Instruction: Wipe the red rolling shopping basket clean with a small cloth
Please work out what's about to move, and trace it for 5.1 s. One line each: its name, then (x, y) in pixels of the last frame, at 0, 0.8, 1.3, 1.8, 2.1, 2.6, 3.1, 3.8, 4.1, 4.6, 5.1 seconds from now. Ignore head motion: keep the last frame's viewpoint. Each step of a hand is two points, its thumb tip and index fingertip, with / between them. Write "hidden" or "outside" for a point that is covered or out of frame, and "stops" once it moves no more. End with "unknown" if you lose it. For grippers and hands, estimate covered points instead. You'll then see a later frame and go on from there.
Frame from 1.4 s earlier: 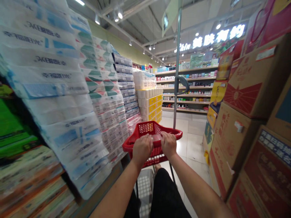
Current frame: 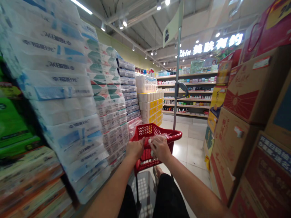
small whitish cloth: (152, 148) (156, 142) (160, 142) (161, 143) (158, 140) (160, 139) (162, 144) (165, 140) stops
left hand: (145, 140)/(142, 145) (140, 140)/(137, 146) (145, 141)/(141, 148) (142, 142)/(138, 148) (141, 142)/(137, 149) (142, 142)/(138, 149) (142, 142)/(138, 149) (142, 142)/(139, 148) (141, 143)/(138, 148) (141, 144)/(138, 148) (140, 146)/(138, 148)
right hand: (151, 143)/(150, 144) (154, 134)/(156, 136) (162, 131)/(162, 131) (158, 137)/(159, 139) (159, 136)/(160, 138) (162, 135)/(163, 139) (161, 133)/(163, 138) (167, 134)/(166, 137) (169, 136)/(168, 138) (168, 138)/(168, 141) (169, 138)/(168, 141)

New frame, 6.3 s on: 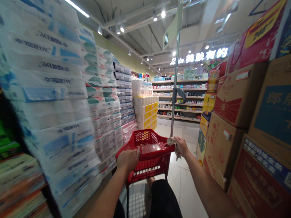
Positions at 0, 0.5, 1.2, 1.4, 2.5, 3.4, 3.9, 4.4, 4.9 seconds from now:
small whitish cloth: (174, 146) (174, 148) (174, 150) (172, 152) (174, 155) (166, 153) (166, 155) (162, 148) (162, 147)

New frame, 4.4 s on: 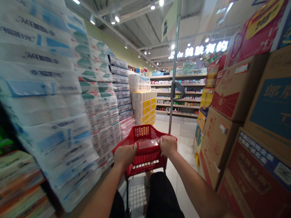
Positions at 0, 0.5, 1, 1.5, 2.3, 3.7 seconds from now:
small whitish cloth: (159, 142) (159, 142) (158, 141) (157, 141) (151, 142) (142, 144)
right hand: (162, 138)/(162, 143) (162, 139)/(161, 142) (160, 137)/(160, 141) (159, 136)/(159, 140) (152, 139)/(151, 138) (143, 143)/(142, 142)

